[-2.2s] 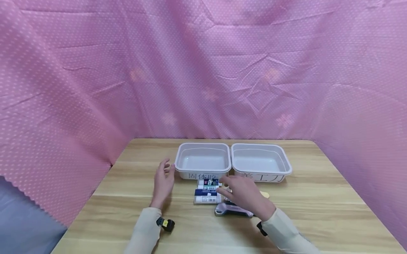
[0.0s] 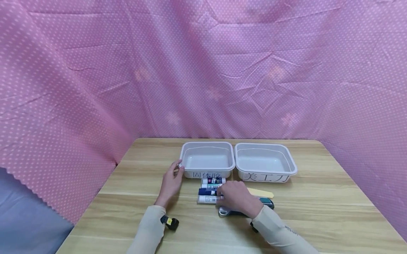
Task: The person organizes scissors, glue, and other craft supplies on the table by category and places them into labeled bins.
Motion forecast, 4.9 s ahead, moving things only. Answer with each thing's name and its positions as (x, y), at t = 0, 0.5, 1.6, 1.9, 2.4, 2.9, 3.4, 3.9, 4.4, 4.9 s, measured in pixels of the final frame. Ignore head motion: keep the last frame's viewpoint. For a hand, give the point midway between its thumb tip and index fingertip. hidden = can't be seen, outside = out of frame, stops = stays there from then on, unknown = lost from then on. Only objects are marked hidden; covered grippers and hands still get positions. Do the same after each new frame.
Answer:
white glue stick: (211, 200) (211, 199) (210, 201) (209, 202) (209, 194) (209, 187) (207, 182) (209, 176) (213, 172) (215, 169)
right hand: (214, 201) (215, 200) (214, 201) (214, 201) (212, 194) (212, 187) (211, 186) (212, 180) (215, 175) (218, 174)

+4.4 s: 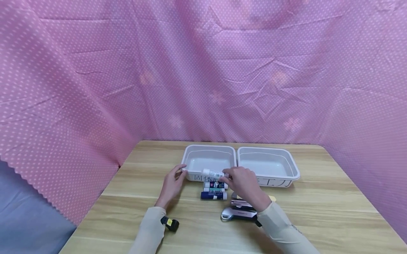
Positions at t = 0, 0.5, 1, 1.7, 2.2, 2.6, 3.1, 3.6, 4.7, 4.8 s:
white glue stick: (216, 174) (217, 172) (219, 170) (221, 169) (221, 170) (221, 170) (223, 170) stops
right hand: (218, 178) (220, 176) (222, 174) (224, 175) (223, 175) (224, 176) (225, 175) (224, 170) (223, 174) (223, 176)

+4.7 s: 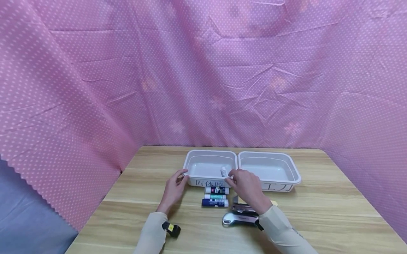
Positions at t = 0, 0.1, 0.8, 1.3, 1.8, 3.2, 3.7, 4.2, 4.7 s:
right hand: (224, 179) (223, 180) (221, 186) (218, 191) (216, 197) (217, 204) stops

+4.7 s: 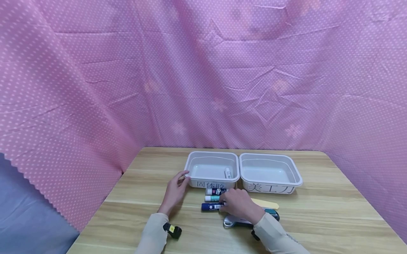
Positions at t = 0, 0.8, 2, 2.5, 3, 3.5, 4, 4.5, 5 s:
dark blue glue stick: (214, 207) (214, 204) (214, 193) (215, 188) (218, 181) (222, 177) (227, 172) stops
right hand: (217, 207) (216, 204) (215, 196) (216, 190) (219, 185) (223, 181) (228, 176) (231, 174) (232, 175)

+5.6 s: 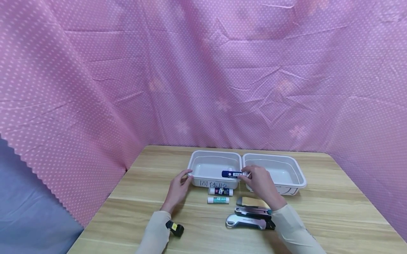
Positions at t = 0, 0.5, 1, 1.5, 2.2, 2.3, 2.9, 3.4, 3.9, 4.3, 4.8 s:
dark blue glue stick: (235, 174) (214, 177) stops
right hand: (236, 175) (238, 172) (236, 173) (229, 179) (222, 190) (222, 191) (222, 194) (222, 199) (222, 202) (222, 203) (224, 204)

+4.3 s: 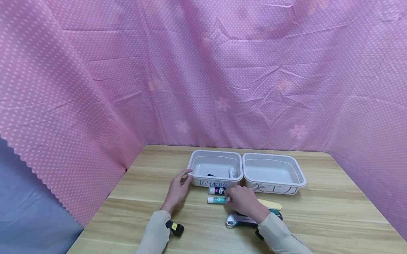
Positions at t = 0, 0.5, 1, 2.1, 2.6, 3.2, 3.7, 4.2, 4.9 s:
green and white glue stick: (218, 200) (218, 203) (218, 202) (216, 199) (217, 195) (218, 190) (219, 186) (222, 181) (229, 174)
right hand: (223, 202) (224, 204) (222, 203) (221, 199) (221, 197) (222, 192) (223, 187) (225, 185) (232, 179)

